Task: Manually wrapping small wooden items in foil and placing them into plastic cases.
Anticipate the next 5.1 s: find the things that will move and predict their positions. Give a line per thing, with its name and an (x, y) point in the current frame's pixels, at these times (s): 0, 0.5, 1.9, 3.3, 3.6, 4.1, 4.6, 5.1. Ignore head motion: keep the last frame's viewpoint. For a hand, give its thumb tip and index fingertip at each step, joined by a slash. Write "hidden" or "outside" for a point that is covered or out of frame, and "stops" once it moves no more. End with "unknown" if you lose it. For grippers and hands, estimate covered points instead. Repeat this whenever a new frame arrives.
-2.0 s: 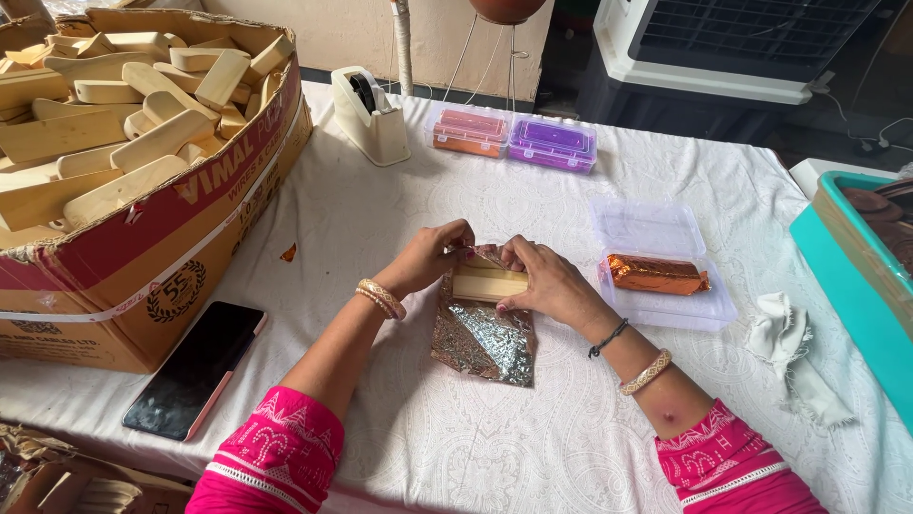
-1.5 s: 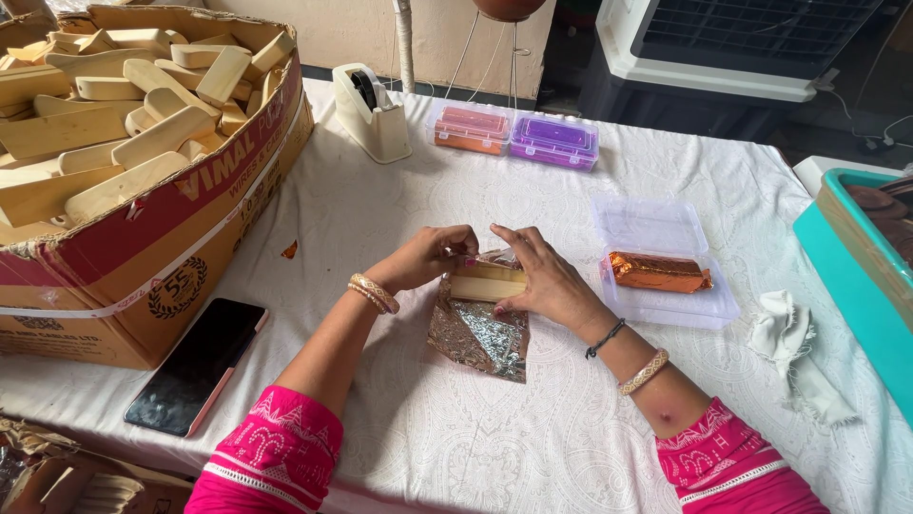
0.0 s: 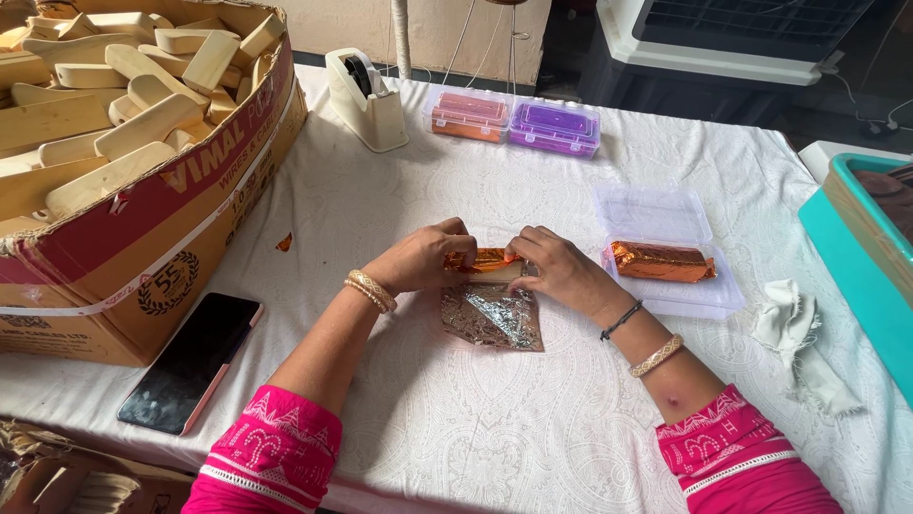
left hand: (467, 277)/(464, 265) (471, 276)/(472, 262) (476, 284)/(481, 255) (469, 288)/(476, 269) (466, 292)/(477, 265) (469, 287)/(470, 269) (472, 283)/(467, 272) (466, 297)/(478, 266)
right hand: (509, 294)/(510, 258) (517, 292)/(529, 268) (503, 290)/(500, 255) (508, 301)/(490, 284) (493, 337)/(497, 300) (502, 292)/(509, 286) (501, 282)/(502, 262) (499, 297)/(491, 269)

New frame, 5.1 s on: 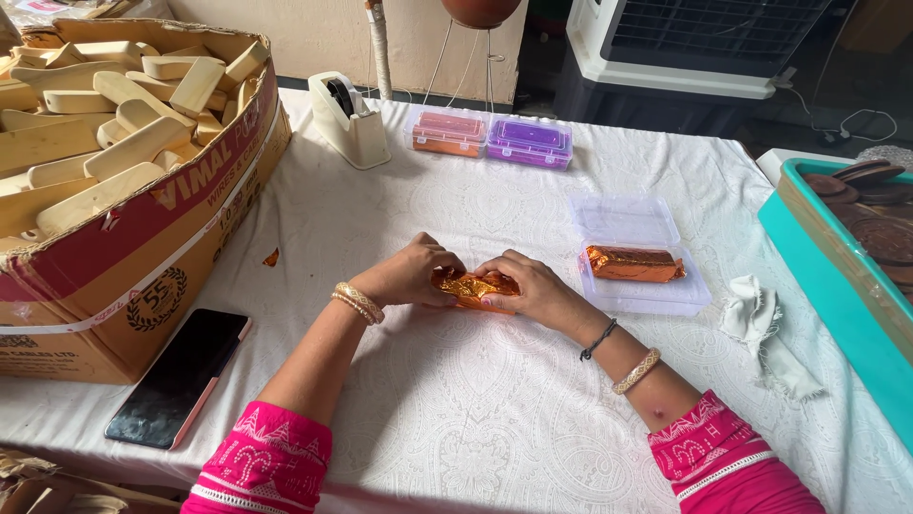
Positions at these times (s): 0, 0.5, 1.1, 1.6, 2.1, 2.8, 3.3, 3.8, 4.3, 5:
orange and silver foil sheet: (476, 288) (480, 286) (567, 262) (663, 271) (653, 278) (653, 284) stops
left hand: (451, 304)/(461, 274) (458, 305)/(464, 272) (542, 292)/(547, 252) (629, 293)/(646, 257) (621, 294)/(639, 269) (617, 295)/(635, 278) (618, 294)/(636, 280) (619, 296)/(632, 284) (628, 298)/(637, 292) (626, 296)/(643, 286)
right hand: (482, 303)/(474, 276) (490, 308)/(483, 272) (581, 287)/(573, 250) (672, 293)/(672, 262) (663, 298)/(667, 269) (666, 301)/(661, 273) (677, 285)/(669, 278) (679, 292)/(675, 284) (678, 296)/(677, 289) (683, 295)/(672, 281)

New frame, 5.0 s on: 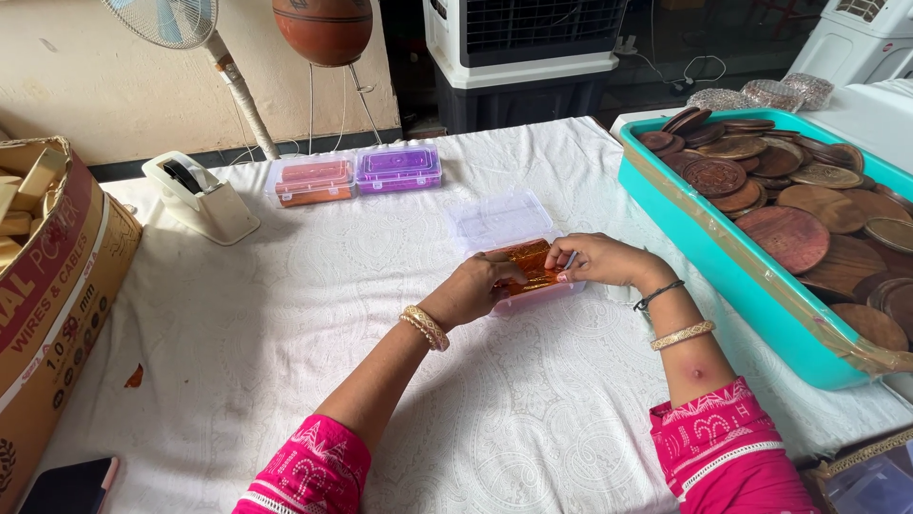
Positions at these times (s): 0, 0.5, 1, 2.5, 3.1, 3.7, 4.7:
white cloth rag: (619, 296) (619, 296) (619, 296) (619, 296) (619, 296) hidden (493, 260)
left hand: (510, 296)/(523, 282) (504, 291)/(515, 290) (507, 294)/(507, 278) (502, 293)/(494, 286) (494, 319)/(497, 286) (494, 315)/(488, 294) (495, 314)/(449, 240)
right hand: (563, 278)/(551, 267) (555, 271)/(553, 266) (572, 242)/(563, 242) (561, 256)/(572, 252) (568, 303)/(573, 267) (568, 294)/(571, 273) (492, 276)/(485, 256)

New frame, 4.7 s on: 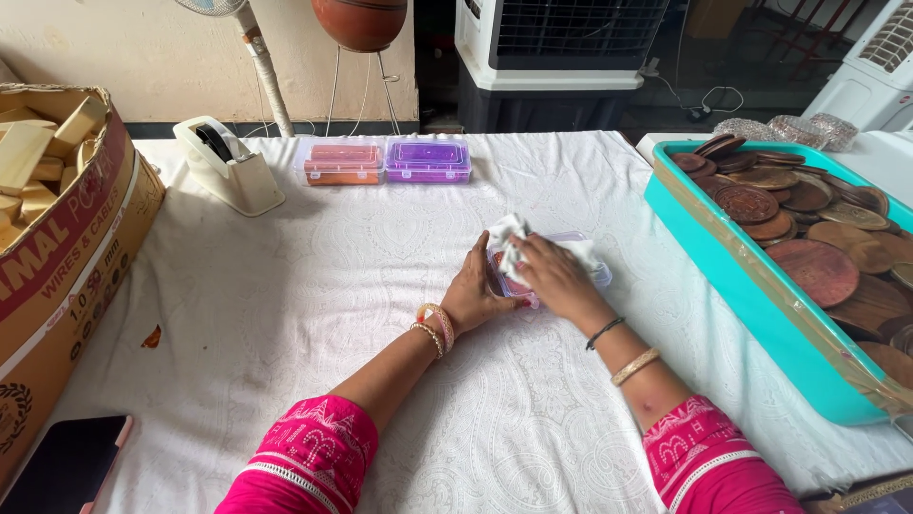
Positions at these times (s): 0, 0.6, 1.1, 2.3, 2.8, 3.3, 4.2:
orange and silver foil sheet: hidden (548, 282) (529, 255) hidden hidden hidden hidden
clear hinged plastic case: (549, 270) (542, 271) (526, 245) (353, 140) (356, 143) (353, 144) (332, 142)
orange foil-wrapped bundle: hidden (534, 257) (520, 231) hidden hidden hidden hidden
white cloth rag: (534, 250) (566, 231) hidden (637, 263) stops
left hand: (524, 306)/(484, 228) (528, 315)/(505, 251) (507, 282)/(483, 227) (309, 134)/(308, 140) (314, 141)/(298, 140) (305, 143)/(298, 142) (312, 152)/(297, 163)
right hand: (522, 268)/(516, 248) (584, 248)/(571, 229) (581, 236)/(569, 232) (425, 192)/(418, 203) (417, 209)/(416, 214) (414, 211)/(415, 216) (410, 214)/(413, 218)

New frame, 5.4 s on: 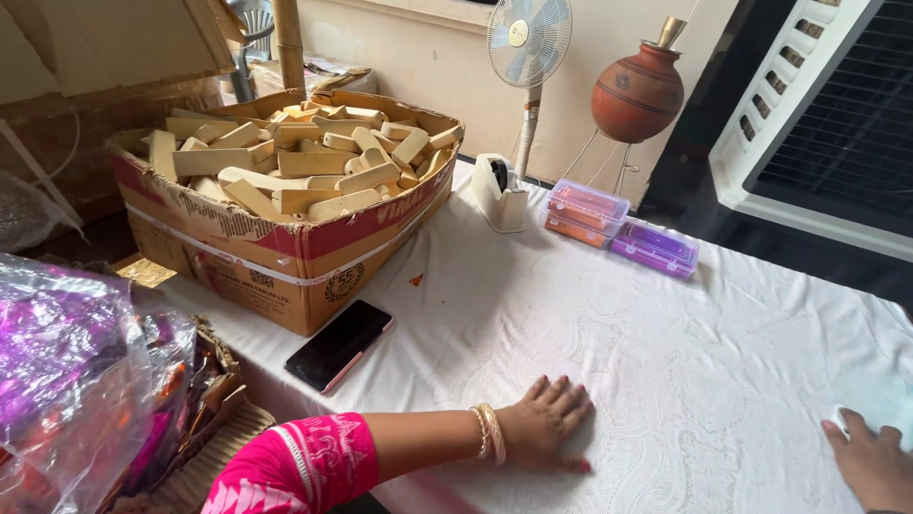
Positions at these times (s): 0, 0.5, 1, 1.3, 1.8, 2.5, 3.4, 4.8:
white cloth rag: (843, 423) (857, 434) (833, 412) (704, 393) (691, 398) (723, 431) (695, 426) (699, 437)
grooved wooden block: (251, 200) (343, 198) (457, 195) (665, 384) (662, 384) (652, 364) (626, 353) (626, 353)
rounded wooden block: hidden hidden hidden hidden hidden hidden (369, 166) (704, 390)
left hand: (589, 460)/(587, 401) (344, 205)/(311, 196) (446, 204)/(454, 185) (646, 379)/(647, 362) (648, 377)/(649, 374) (634, 372)/(634, 352) (379, 187)/(361, 165) (704, 385)/(698, 407)
right hand: (821, 425)/(842, 412) (842, 429)/(867, 442) (833, 385)/(856, 394) (699, 372)/(690, 362) (655, 409)/(665, 408) (708, 379)/(727, 436) (665, 402)/(679, 404) (756, 387)/(707, 354)

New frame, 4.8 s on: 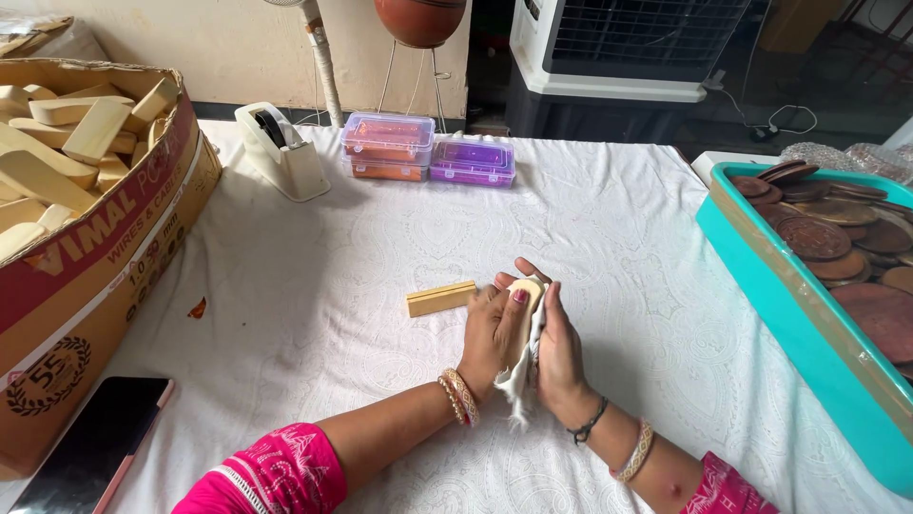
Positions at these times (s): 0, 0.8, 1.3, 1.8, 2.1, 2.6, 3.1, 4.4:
white cloth rag: (525, 357) (557, 347) (592, 311) stops
grooved wooden block: (441, 298) (441, 298) (450, 298) (456, 297) (464, 296) (466, 306) (486, 311) (501, 301)
rounded wooden block: (524, 301) (492, 295) (479, 312) (477, 318) (483, 317) (486, 320) (484, 330) (508, 318)
left hand: (522, 297)/(526, 315) (495, 268)/(474, 251) (450, 310)/(440, 282) (449, 310)/(449, 291) (441, 300)/(451, 288) (468, 309)/(480, 301) (463, 323)/(484, 308) (482, 313)/(489, 293)
right hand: (559, 286)/(517, 266) (525, 299)/(533, 301) (507, 321)/(496, 282) (500, 335)/(499, 298) (509, 330)/(511, 301) (511, 328)/(514, 296) (503, 342)/(517, 312) (524, 334)/(528, 299)

